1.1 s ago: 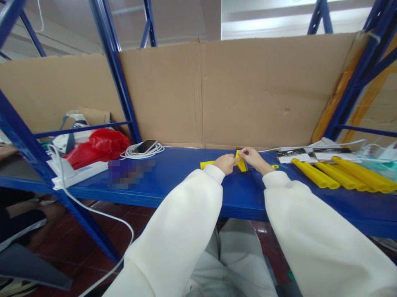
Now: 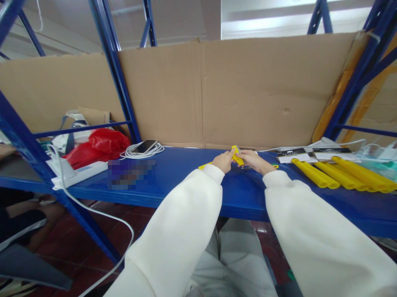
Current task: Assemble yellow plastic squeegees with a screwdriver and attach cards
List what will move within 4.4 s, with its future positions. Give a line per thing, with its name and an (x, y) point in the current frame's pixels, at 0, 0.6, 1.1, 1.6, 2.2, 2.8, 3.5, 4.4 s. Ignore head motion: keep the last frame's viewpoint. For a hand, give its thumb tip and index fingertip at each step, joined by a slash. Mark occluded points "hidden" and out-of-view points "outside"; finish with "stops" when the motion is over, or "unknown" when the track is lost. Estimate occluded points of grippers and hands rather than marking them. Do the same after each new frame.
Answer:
yellow plastic squeegee: (235, 157) (234, 159) (235, 159) (234, 157) (213, 139) (223, 161) stops
left hand: (231, 161)/(235, 150) (228, 162)/(234, 152) (228, 163)/(235, 154) (227, 161)/(234, 152) (217, 139)/(219, 138) (230, 159)/(230, 156) (232, 161)/(232, 159) (232, 160)/(233, 158)
right hand: (231, 153)/(233, 157) (231, 154)/(233, 159) (234, 155)/(231, 158) (235, 151)/(234, 156) (256, 163)/(251, 159) (259, 159)/(254, 154) (254, 161)/(247, 160) (256, 161)/(249, 159)

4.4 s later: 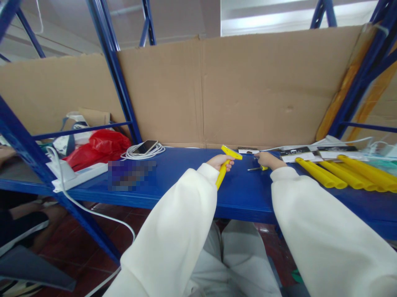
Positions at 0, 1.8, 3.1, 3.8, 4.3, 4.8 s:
yellow plastic squeegee: (226, 163) (225, 163) (225, 161) (225, 154) stops
left hand: (234, 160)/(235, 158) (234, 160)/(234, 158) (234, 156)/(234, 154) (234, 149)/(231, 149) (236, 152)/(232, 150) (234, 153)/(232, 152)
right hand: (258, 160)/(251, 158) (263, 158)/(260, 160) (235, 149)/(238, 150) (237, 143)/(239, 144) (235, 145)/(238, 146) (237, 147)/(238, 149)

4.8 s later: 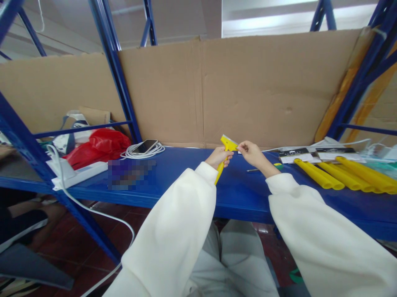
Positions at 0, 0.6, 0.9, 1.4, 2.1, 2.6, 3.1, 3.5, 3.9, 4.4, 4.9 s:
green and yellow screwdriver: (259, 170) (259, 170) (259, 170) (259, 170) (259, 170) (266, 168) (253, 164) (253, 152) (259, 140) (255, 144) (254, 145)
right hand: (237, 147)/(237, 149) (235, 149)/(238, 148) (235, 148)/(238, 146) (233, 148)/(237, 147) (237, 149)/(238, 148) (273, 168)/(271, 169) (259, 166)/(259, 162) (254, 148)/(255, 145) (266, 135)/(267, 134) (261, 139)/(262, 137) (260, 140)/(262, 138)

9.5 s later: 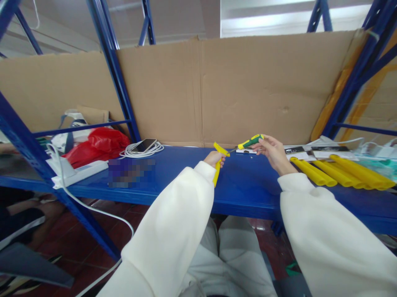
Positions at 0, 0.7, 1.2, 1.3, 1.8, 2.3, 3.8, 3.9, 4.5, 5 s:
yellow plastic squeegee: (220, 159) (219, 159) (219, 159) (219, 159) (218, 159) (218, 159) (213, 159) (213, 158) (208, 158) (205, 150)
green and yellow screwdriver: (247, 144) (247, 146) (246, 145) (246, 146) (245, 144) (246, 147) (243, 146) (243, 146) (237, 149) (232, 147)
left hand: (225, 157)/(228, 155) (225, 157)/(228, 155) (226, 156)/(226, 154) (225, 156)/(226, 154) (225, 156)/(226, 154) (227, 156)/(226, 154) (221, 153)/(220, 153) (219, 153)/(219, 153) (213, 151)/(216, 151) (208, 149)/(211, 149)
right hand: (256, 138)/(257, 138) (257, 136)/(258, 139) (255, 137)/(260, 142) (256, 137)/(260, 141) (254, 139)/(256, 139) (255, 138)/(257, 140) (251, 140)/(255, 146) (252, 139)/(255, 145) (248, 142)/(248, 152) (243, 141)/(241, 148)

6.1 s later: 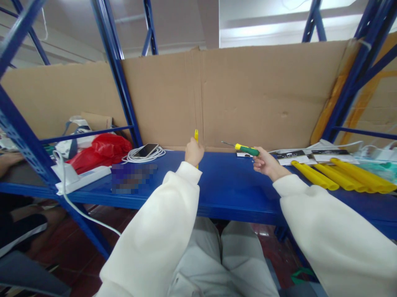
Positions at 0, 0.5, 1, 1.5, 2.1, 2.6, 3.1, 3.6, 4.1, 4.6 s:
yellow plastic squeegee: (196, 140) (215, 155) (222, 155) (229, 158) stops
green and yellow screwdriver: (244, 148) (256, 165) (252, 167) stops
left hand: (200, 146)/(200, 141) (215, 159)/(215, 156) (220, 160)/(225, 151) (225, 163)/(231, 154) (225, 162)/(231, 154) (226, 161)/(232, 153) (223, 160)/(229, 153) (223, 161)/(229, 154) stops
right hand: (254, 147)/(257, 154) (263, 160)/(268, 169) (262, 161)/(261, 163) (256, 163)/(251, 163) (256, 164)/(251, 164) (253, 163)/(255, 160) (232, 156)/(233, 157) stops

